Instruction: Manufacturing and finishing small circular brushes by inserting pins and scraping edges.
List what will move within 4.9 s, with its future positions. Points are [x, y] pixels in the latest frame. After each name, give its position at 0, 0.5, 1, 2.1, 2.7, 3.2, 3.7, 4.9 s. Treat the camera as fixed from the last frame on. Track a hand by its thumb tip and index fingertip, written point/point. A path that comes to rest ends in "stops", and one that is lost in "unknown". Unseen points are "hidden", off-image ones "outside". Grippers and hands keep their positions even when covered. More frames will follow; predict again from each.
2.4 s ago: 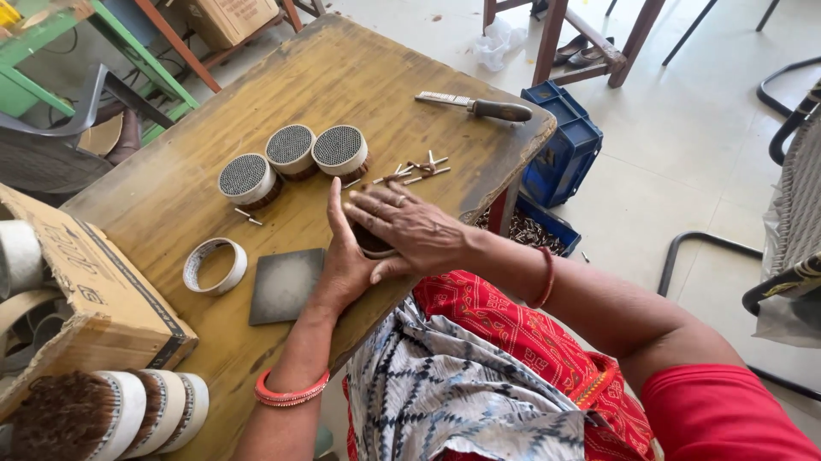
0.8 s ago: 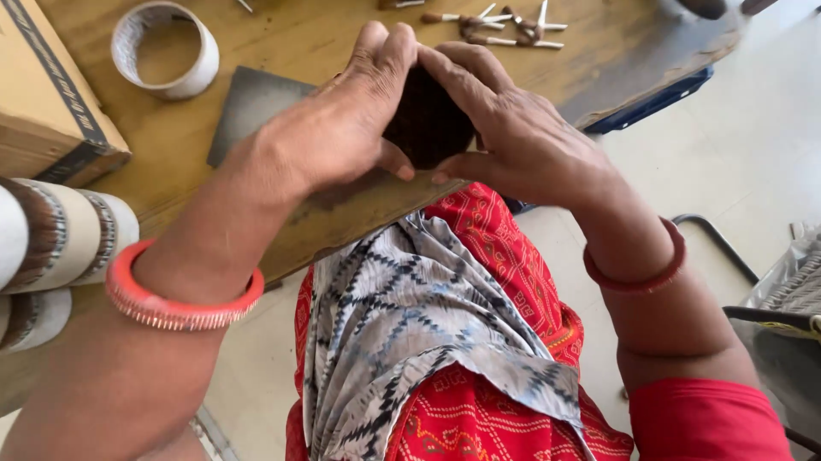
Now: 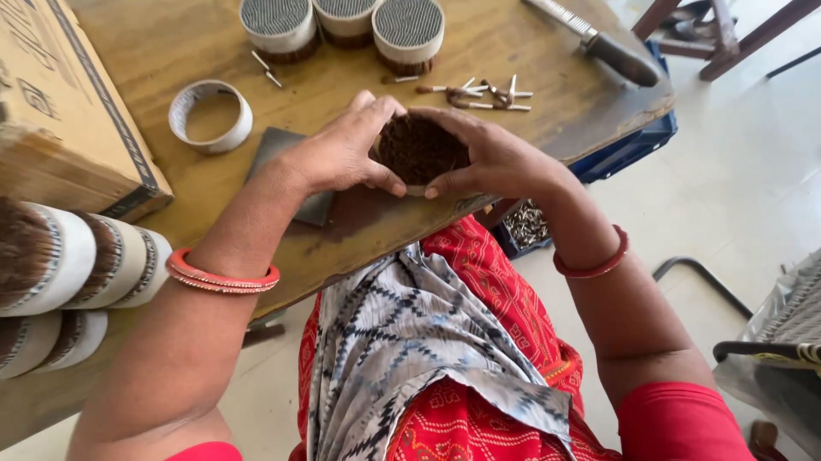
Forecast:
round bundle of brown brush bristles in a white ring: [421, 151] [419, 126] [409, 141] [419, 122] [421, 134] [306, 91] [334, 174] [326, 183]
left hand: [400, 193]/[404, 118] [397, 165]/[401, 83] [386, 186]/[396, 89] [397, 164]/[375, 108] [413, 178]/[405, 99] [364, 136]/[275, 50] [376, 202]/[304, 142] [367, 206]/[263, 133]
right hand: [432, 200]/[412, 110] [429, 175]/[413, 83] [421, 188]/[404, 90] [443, 146]/[430, 60] [431, 181]/[414, 93] [471, 148]/[462, 93] [577, 68]/[588, 77] [592, 59]/[603, 73]

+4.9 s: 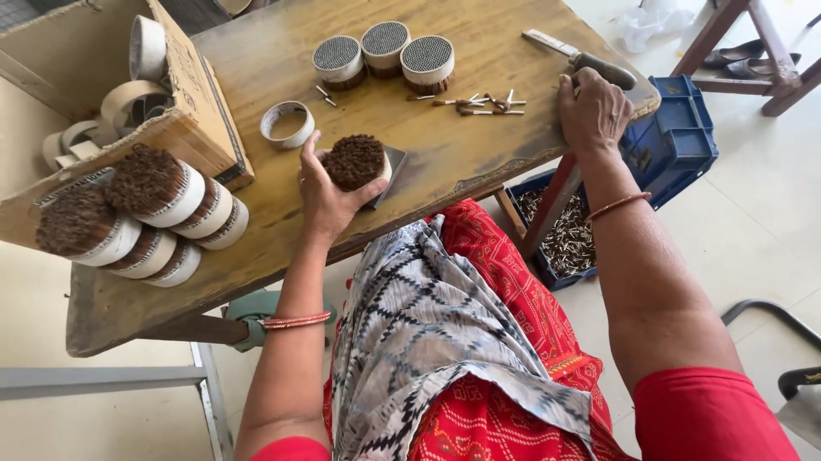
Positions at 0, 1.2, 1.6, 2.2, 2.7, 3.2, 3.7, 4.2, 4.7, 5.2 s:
round bundle of brown brush bristles in a white ring: [357, 165] [363, 156] [348, 143] [353, 145] [319, 121] [364, 159] [355, 163] [350, 146] [347, 134] [368, 159]
left hand: [384, 180]/[318, 133] [392, 178]/[346, 125] [381, 168]/[324, 127] [380, 160]/[325, 126] [349, 136]/[305, 96] [392, 182]/[352, 133] [380, 183]/[319, 137] [377, 163]/[325, 129] [383, 158]/[343, 118] [398, 184]/[356, 134]

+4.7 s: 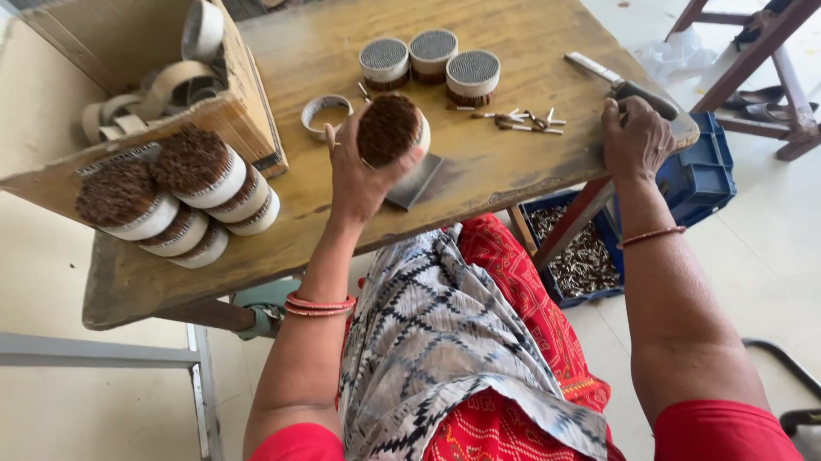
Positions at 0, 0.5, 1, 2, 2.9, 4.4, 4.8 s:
round bundle of brown brush bristles in a white ring: [391, 132] [408, 159] [396, 159] [378, 131] [395, 154] [318, 214] [318, 214]
left hand: [425, 160]/[388, 115] [434, 188]/[397, 132] [420, 183]/[367, 129] [402, 145]/[364, 106] [421, 168]/[385, 128] [454, 251]/[458, 234] [510, 124]/[501, 64]
right hand: [608, 100]/[617, 110] [609, 97]/[618, 103] [610, 100]/[616, 104] [608, 109]/[614, 112] [611, 96]/[616, 108] [636, 103]/[642, 111] [624, 103]/[637, 78]

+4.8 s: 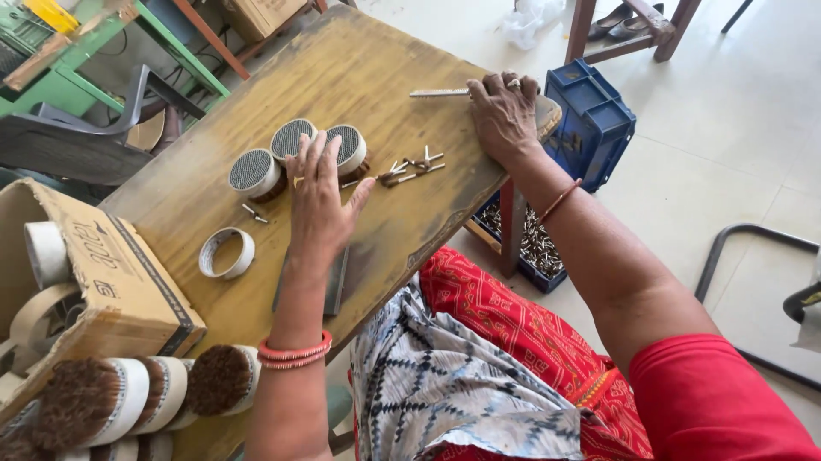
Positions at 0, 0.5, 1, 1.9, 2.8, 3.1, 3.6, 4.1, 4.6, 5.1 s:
round bundle of brown brush bristles in a white ring: [346, 151] [346, 145] [342, 197] [460, 295] [454, 296] [463, 296] [464, 298] [464, 279] [465, 269] [474, 271]
metal comb with a dark handle: [470, 92] [470, 92] [470, 92] [470, 92] [470, 92] [470, 92] [480, 92] [576, 229] [527, 286] [516, 288]
left hand: [373, 182]/[335, 136] [375, 150]/[341, 111] [373, 208]/[356, 169] [442, 276]/[471, 269] [439, 278]/[466, 272] [439, 279]/[465, 269] [435, 286]/[464, 277] [475, 302]/[464, 262] [483, 290]/[465, 257] [489, 290]/[466, 252]
right hand: [474, 105]/[472, 80] [482, 104]/[473, 88] [477, 134]/[472, 117] [494, 305]/[494, 294] [491, 305]/[491, 297] [518, 271]/[516, 256] [477, 104]/[470, 72] [571, 242]/[565, 228] [542, 292]/[529, 265] [527, 293]/[512, 270]

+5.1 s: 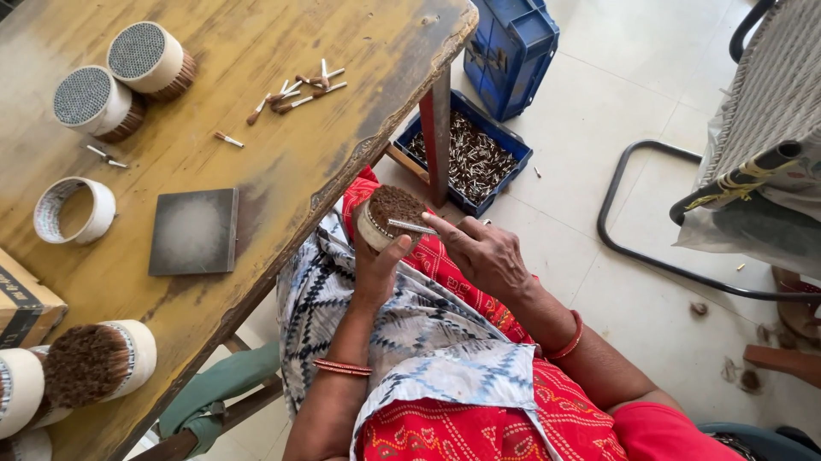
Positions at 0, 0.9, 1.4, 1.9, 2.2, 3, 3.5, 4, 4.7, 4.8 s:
round bundle of brown brush bristles in a white ring: [390, 218] [389, 213] [438, 251] [386, 219] [397, 220] [413, 232] [419, 229] [397, 218] stops
metal comb with a dark handle: [436, 232] [434, 229] [519, 145] [432, 231] [433, 217] [475, 235] [480, 233] [491, 203] [442, 230] [440, 226]
left hand: [405, 238]/[380, 198] [407, 234]/[376, 192] [442, 280]/[417, 215] [405, 240]/[371, 194] [412, 243]/[375, 196] [402, 223]/[423, 226] [408, 223]/[426, 223] [394, 230]/[397, 200] [409, 242]/[379, 199] [411, 240]/[381, 199]
right hand: [443, 238]/[426, 215] [444, 233]/[428, 209] [514, 155]/[515, 135] [440, 234]/[426, 210] [435, 225]/[422, 194] [486, 222]/[474, 215] [488, 220]/[476, 214] [485, 210]/[487, 189] [440, 236]/[426, 207] [439, 234]/[426, 205]

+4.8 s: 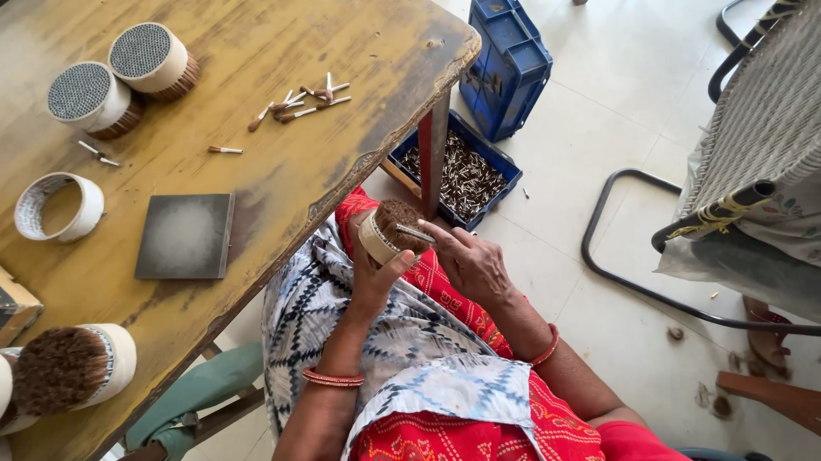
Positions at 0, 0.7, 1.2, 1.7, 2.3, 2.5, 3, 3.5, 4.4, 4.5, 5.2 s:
round bundle of brown brush bristles in a white ring: [391, 232] [387, 229] [393, 228] [381, 231] [394, 239] [414, 266] [394, 235] [401, 244] [377, 236] [376, 237] [386, 238]
metal comb with a dark handle: [436, 241] [437, 248] [431, 230] [450, 253] [433, 240] [444, 204] [444, 258] [434, 235] [431, 258] stops
left hand: [408, 253]/[381, 211] [405, 255]/[382, 213] [407, 252]/[378, 209] [401, 257]/[365, 210] [407, 262]/[377, 219] [434, 298]/[409, 235] [412, 261]/[390, 216] [410, 264]/[393, 221] [398, 259]/[360, 214] [396, 259]/[360, 217] [393, 261]/[378, 214]
right hand: [435, 249]/[425, 219] [440, 252]/[426, 228] [432, 238]/[419, 207] [450, 252]/[441, 226] [431, 243]/[416, 213] [452, 211]/[450, 198] [449, 258]/[435, 235] [432, 244]/[421, 212] [430, 261]/[416, 236] [432, 259]/[418, 234] [432, 257]/[417, 230]

